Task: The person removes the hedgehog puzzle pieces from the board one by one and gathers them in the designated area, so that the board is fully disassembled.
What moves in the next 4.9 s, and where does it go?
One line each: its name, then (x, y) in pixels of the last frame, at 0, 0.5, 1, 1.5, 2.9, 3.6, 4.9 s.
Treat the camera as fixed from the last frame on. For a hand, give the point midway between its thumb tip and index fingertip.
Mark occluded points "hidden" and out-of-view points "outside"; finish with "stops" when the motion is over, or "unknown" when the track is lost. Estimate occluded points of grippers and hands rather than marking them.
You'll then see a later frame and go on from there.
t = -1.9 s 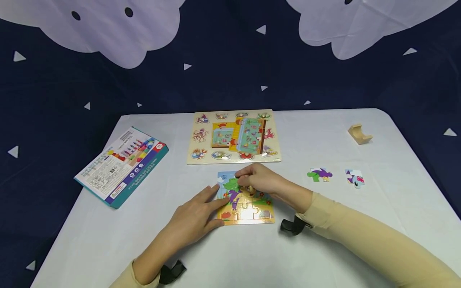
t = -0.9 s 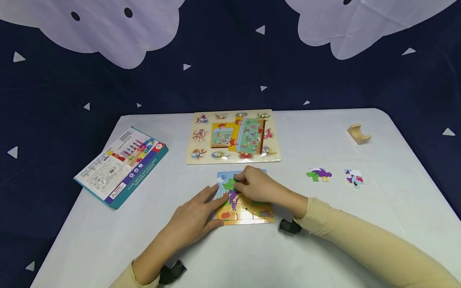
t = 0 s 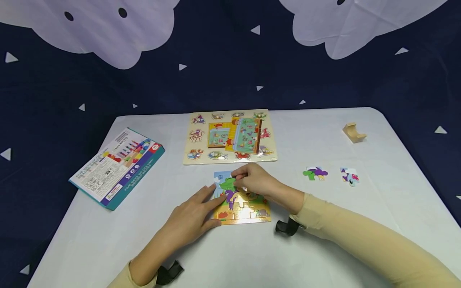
blue sky and green leaf corner puzzle piece: (225, 181) (224, 181) (224, 181) (227, 179) (282, 171) stops
right hand: (233, 180) (227, 177) (227, 176) (233, 174) (287, 167) stops

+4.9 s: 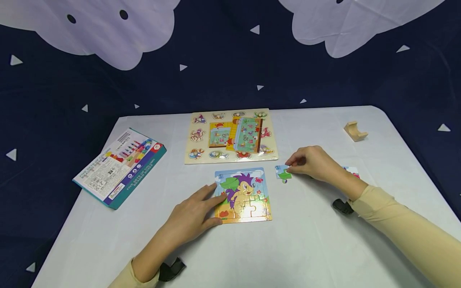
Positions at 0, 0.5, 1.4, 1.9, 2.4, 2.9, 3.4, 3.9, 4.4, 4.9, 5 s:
hedgehog snout and red flower puzzle piece: (259, 193) (259, 193) (259, 193) (257, 192) (257, 192) (257, 192) (257, 192) (259, 189) (279, 186) (322, 190) (329, 190)
right hand: (289, 169) (288, 167) (259, 192) (258, 193) (255, 192) (256, 194) (257, 194) (261, 191) (284, 188) (328, 191) (335, 192)

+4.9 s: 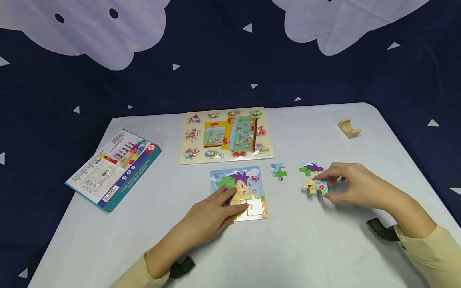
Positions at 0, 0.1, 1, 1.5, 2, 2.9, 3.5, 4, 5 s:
hedgehog snout and red flower puzzle piece: (317, 187) (324, 187) (351, 195) stops
right hand: (322, 188) (330, 189) (356, 196) (356, 197) (357, 197) (358, 196) (354, 189) (326, 180) (259, 183)

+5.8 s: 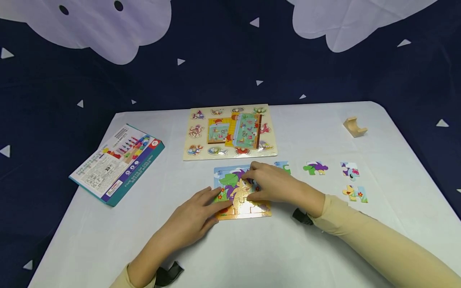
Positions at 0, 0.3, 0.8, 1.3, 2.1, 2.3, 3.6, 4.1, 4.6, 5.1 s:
yellow hedgehog body puzzle piece: (242, 190) (242, 190) (242, 190) (242, 190) (242, 190) (242, 190) (242, 189) (248, 188) (268, 187) (295, 187)
right hand: (245, 190) (243, 189) (243, 189) (243, 189) (243, 188) (244, 188) (244, 189) (251, 187) (271, 185) (299, 184)

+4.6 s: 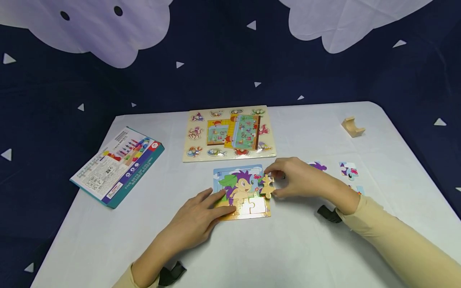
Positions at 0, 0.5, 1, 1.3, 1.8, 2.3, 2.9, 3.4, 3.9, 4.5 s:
yellow hedgehog body puzzle piece: (267, 187) (294, 187) (316, 189) (324, 191) stops
right hand: (270, 185) (297, 184) (319, 188) (328, 191) stops

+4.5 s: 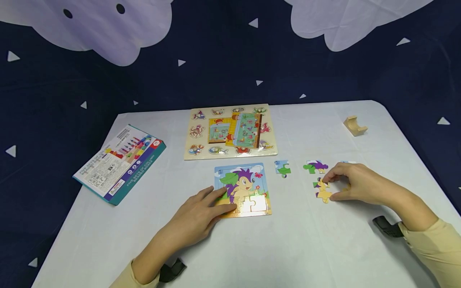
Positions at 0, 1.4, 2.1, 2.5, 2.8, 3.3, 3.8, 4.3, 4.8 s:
purple spines and grass puzzle piece with flower: (228, 191) (228, 191) (228, 191) (227, 191) (227, 191) (228, 190) (229, 189) (236, 187) (255, 182)
left hand: (230, 211) (220, 217) (220, 217) unknown
right hand: (328, 192) (248, 187) (231, 193) (231, 193) (230, 193) (230, 192) (233, 190) (240, 188) (257, 184)

